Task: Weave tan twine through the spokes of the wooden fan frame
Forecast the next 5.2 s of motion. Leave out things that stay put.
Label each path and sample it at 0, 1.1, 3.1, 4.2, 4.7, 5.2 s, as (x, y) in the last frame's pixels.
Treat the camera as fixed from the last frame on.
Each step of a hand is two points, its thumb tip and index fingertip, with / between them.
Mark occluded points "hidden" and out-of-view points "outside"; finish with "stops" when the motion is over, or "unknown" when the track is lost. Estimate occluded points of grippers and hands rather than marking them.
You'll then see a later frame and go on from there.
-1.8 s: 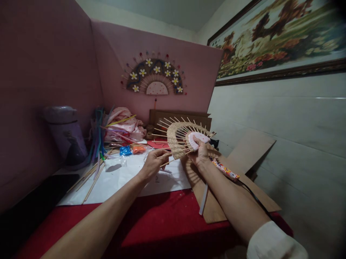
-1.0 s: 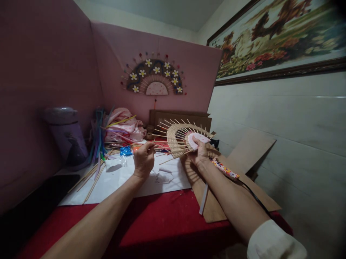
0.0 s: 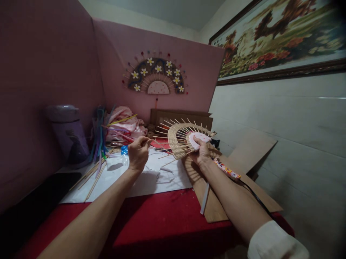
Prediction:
wooden fan frame with woven twine and pink center: (192, 138) (188, 139) (186, 139) (184, 138) stops
left hand: (152, 140)/(151, 142) (157, 144)/(155, 148) (152, 141)/(151, 144) (153, 142)/(151, 144) (147, 139)/(144, 142) (145, 139)/(142, 140)

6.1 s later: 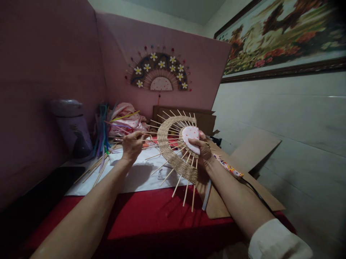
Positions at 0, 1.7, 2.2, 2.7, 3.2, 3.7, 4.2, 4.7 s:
left hand: (148, 135)/(148, 136) (147, 135)/(145, 136) (143, 137)/(145, 135) (140, 134)/(142, 134) (139, 134)/(140, 134) (139, 134)/(141, 133) (151, 140)/(148, 140) (152, 139)/(147, 141)
right hand: (189, 140)/(188, 138) (188, 142)/(185, 140) (187, 142)/(185, 141) (187, 143)/(185, 140) (186, 146)/(182, 142) (187, 145)/(185, 142) (186, 147)/(183, 143) (186, 147)/(182, 145)

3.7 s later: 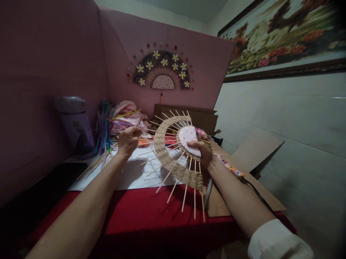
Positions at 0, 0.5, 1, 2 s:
left hand: (141, 132)/(142, 131) (153, 138)/(149, 138) stops

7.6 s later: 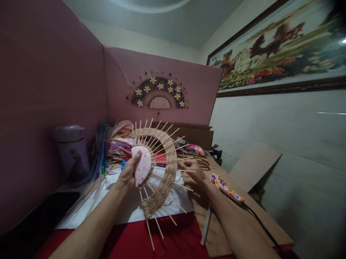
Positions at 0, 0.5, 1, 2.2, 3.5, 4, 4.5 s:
wooden fan frame with woven twine and pink center: (148, 161) (151, 164) (151, 163) (147, 162) (142, 159) stops
left hand: (142, 153)/(145, 154) (146, 156)/(148, 158) (145, 156)/(148, 157) (140, 155)/(143, 156) (135, 154)/(138, 154) stops
right hand: (179, 162)/(181, 168) (180, 158)/(177, 153) (181, 158)/(179, 159) (182, 157)/(181, 159) (178, 165)/(176, 163) stops

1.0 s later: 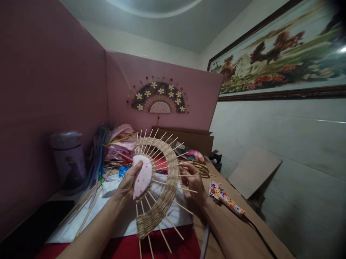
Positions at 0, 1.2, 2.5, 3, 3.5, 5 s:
wooden fan frame with woven twine and pink center: (149, 171) (145, 170) (140, 167) (140, 167) (140, 166) (138, 164)
left hand: (144, 163)/(146, 164) (139, 162)/(142, 163) (133, 160)/(136, 160) (133, 160)/(136, 160) (133, 160)/(136, 160) (129, 159)/(131, 158)
right hand: (180, 167)/(179, 167) (182, 166)/(181, 167) (178, 174)/(175, 172) (178, 175)/(175, 171) (178, 175)/(174, 172) (177, 175)/(172, 175)

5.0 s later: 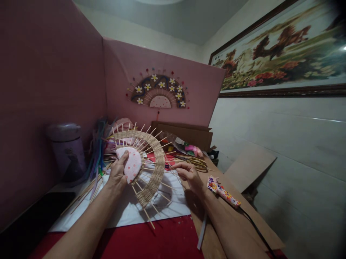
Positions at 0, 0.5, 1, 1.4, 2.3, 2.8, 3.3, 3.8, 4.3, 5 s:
wooden fan frame with woven twine and pink center: (138, 158) (138, 158) (138, 158) (137, 158) (139, 156) (141, 155) (143, 153) (146, 151) (145, 150) (136, 147)
left hand: (129, 153)/(131, 152) (129, 153)/(129, 151) (127, 153)/(128, 152) (126, 154)/(129, 152) (130, 155)/(132, 152) (131, 154)/(135, 150) (135, 156)/(138, 150) (140, 160)/(140, 150) (140, 159)/(141, 151) (136, 156)/(136, 149)
right hand: (177, 169)/(172, 169) (173, 172)/(171, 171) (172, 174)/(169, 173) (174, 173)/(169, 171) (171, 173)/(167, 172) (172, 173)/(167, 171) (172, 171)/(168, 173) (173, 171)/(170, 169) stops

